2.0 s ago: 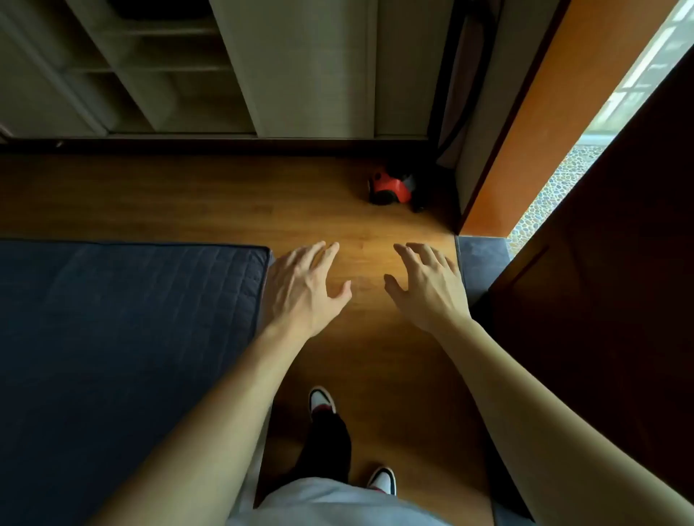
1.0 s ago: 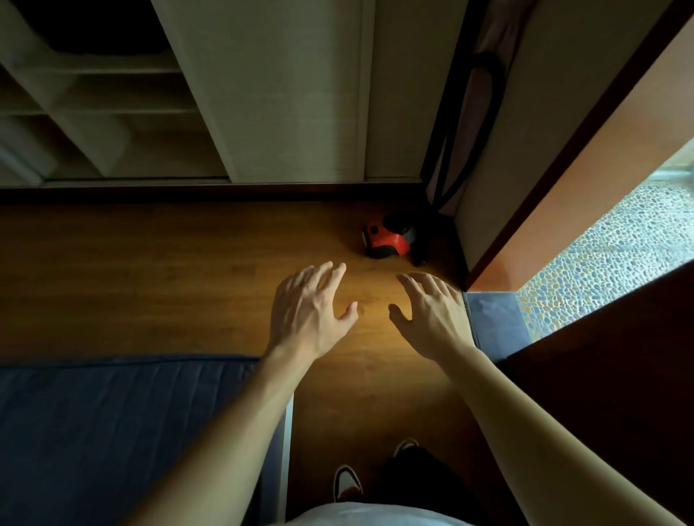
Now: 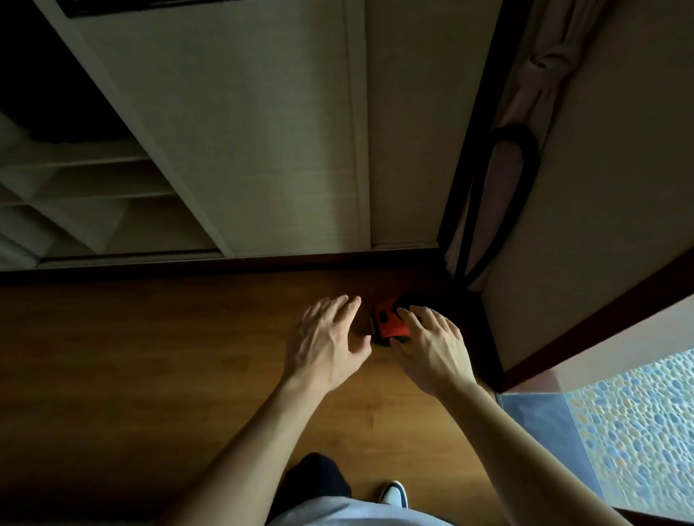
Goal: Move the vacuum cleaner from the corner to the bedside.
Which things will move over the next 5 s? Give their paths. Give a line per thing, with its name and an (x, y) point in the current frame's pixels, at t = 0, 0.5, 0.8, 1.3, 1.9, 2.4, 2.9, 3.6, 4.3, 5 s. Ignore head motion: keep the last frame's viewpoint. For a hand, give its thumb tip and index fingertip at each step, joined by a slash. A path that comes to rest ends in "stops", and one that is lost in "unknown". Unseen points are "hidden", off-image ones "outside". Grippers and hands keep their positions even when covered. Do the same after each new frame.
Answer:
red and black vacuum cleaner: (390, 320) (390, 320) (390, 320) (390, 320) (390, 320) (390, 320) (409, 323) (405, 322) (394, 299) (353, 213)
left hand: (367, 335)/(354, 294) (377, 248)/(374, 229) (357, 198)/(361, 178) (390, 191)/(398, 181) (413, 243)/(417, 231) (418, 292)/(418, 284) (421, 304)/(419, 297) (422, 305)/(416, 307) (407, 278)/(404, 280) (372, 159)/(368, 165)
right hand: (393, 344)/(404, 315) (402, 261)/(417, 246) (390, 212)/(408, 200) (423, 217)/(445, 208) (456, 256)/(471, 254) (447, 289)/(460, 283) (454, 278)/(469, 269) (444, 277)/(446, 273) (438, 258)/(441, 261) (411, 136)/(416, 146)

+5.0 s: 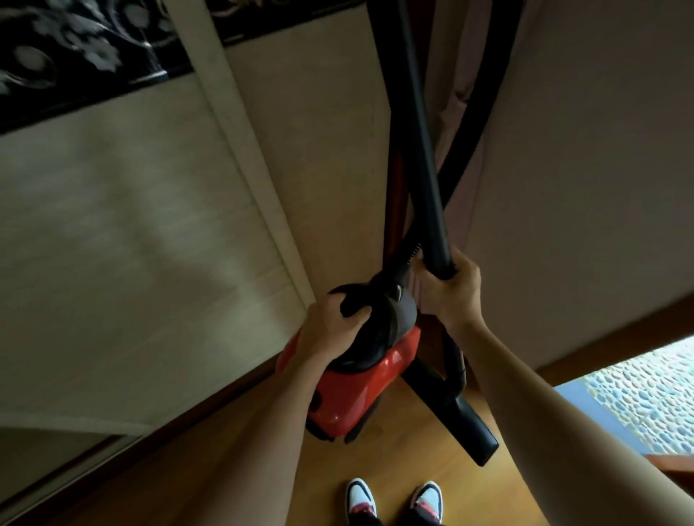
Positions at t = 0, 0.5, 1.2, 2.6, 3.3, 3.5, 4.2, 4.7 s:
red and black vacuum cleaner: (354, 367) (325, 364) outside hidden hidden hidden hidden hidden
left hand: (368, 306)/(360, 311) (322, 305)/(317, 315) outside unknown
right hand: (416, 261)/(432, 273) (370, 261)/(384, 262) (181, 474)/(209, 460) unknown

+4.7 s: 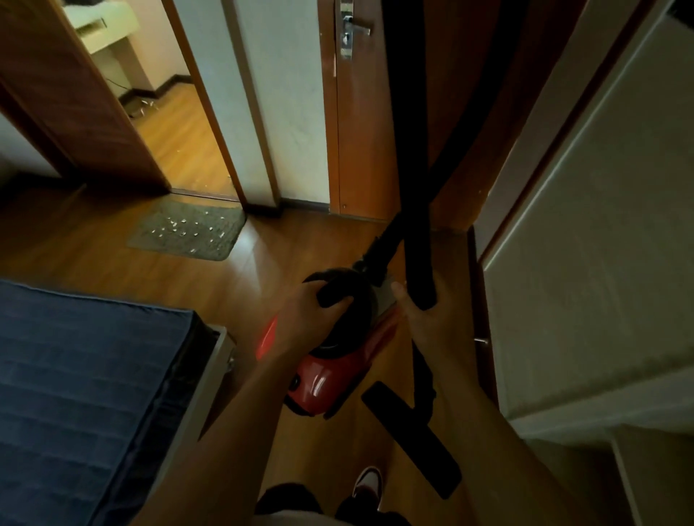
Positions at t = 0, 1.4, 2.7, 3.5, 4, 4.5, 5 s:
red and black vacuum cleaner: (334, 347) (219, 140) (98, 117) outside outside outside outside
left hand: (348, 294)/(343, 294) (213, 119)/(211, 120) (66, 101)/(66, 108) outside outside outside outside
right hand: (396, 284)/(401, 283) (233, 101)/(237, 97) (87, 86)/(92, 85) outside outside outside outside

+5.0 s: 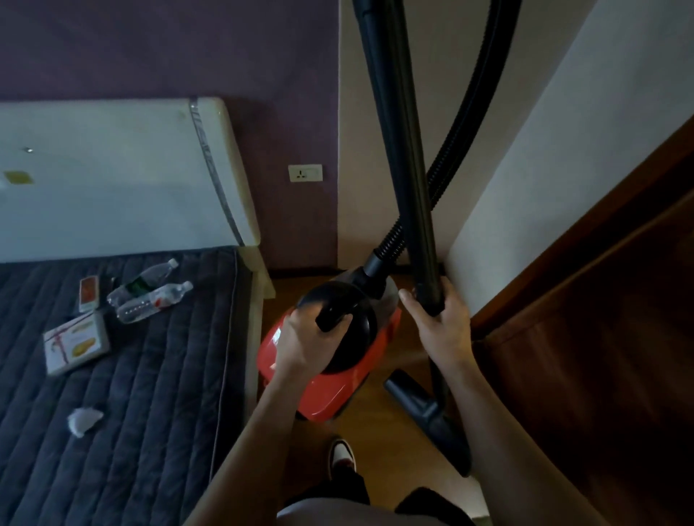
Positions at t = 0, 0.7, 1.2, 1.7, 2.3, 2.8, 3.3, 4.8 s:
red and black vacuum cleaner: (336, 356) (349, 266) (360, 234) (363, 247) (371, 278) (374, 287) (377, 293) (379, 287)
left hand: (344, 316)/(337, 320) (360, 214)/(353, 216) (376, 183)/(367, 187) (387, 203)/(378, 206) (389, 257)/(385, 251) (391, 271)/(388, 268) (395, 278)/(393, 274) (375, 268)/(373, 256)
right hand: (402, 294)/(412, 295) (404, 204)/(411, 204) (416, 176)/(425, 172) (427, 198)/(434, 197) (420, 246)/(425, 246) (423, 254)/(428, 253) (429, 256)/(436, 253) (421, 268)/(429, 269)

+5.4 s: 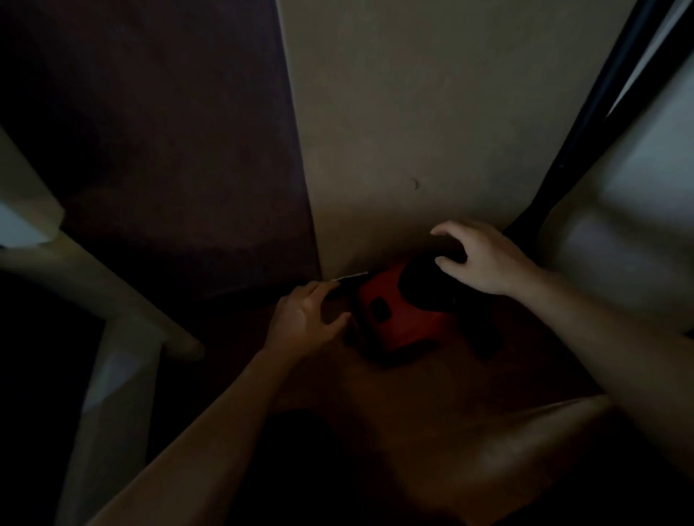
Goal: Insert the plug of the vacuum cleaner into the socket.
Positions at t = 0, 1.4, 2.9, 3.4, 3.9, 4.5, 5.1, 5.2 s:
black power cord with plug: hidden (360, 327) hidden (340, 313) (333, 307) (329, 307) (318, 282) (316, 268)
left hand: (347, 315)/(335, 285) (366, 336)/(363, 322) unknown
right hand: (436, 260)/(431, 235) (417, 292)/(417, 267) stops

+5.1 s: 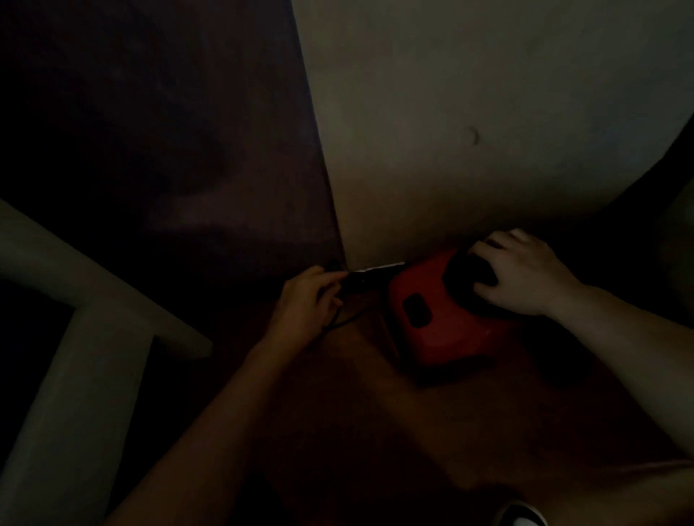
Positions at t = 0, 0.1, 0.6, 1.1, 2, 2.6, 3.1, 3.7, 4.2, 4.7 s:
black power cord with plug: (335, 272) (331, 253) (367, 184) (345, 270) (371, 300) (338, 302) (328, 303) (328, 308) (321, 299) (319, 299)
left hand: (334, 286)/(345, 272) (325, 264)/(338, 252) (333, 207)/(365, 189) (341, 293)/(349, 257) (390, 342)/(392, 321) (382, 335)/(384, 314) (379, 343)/(378, 332) (372, 354)/(367, 350) (398, 340)/(401, 324) (392, 322)/(360, 281)
right hand: (467, 290)/(469, 251) (464, 290)/(470, 253) (455, 290)/(462, 254) (442, 288)/(452, 257) stops

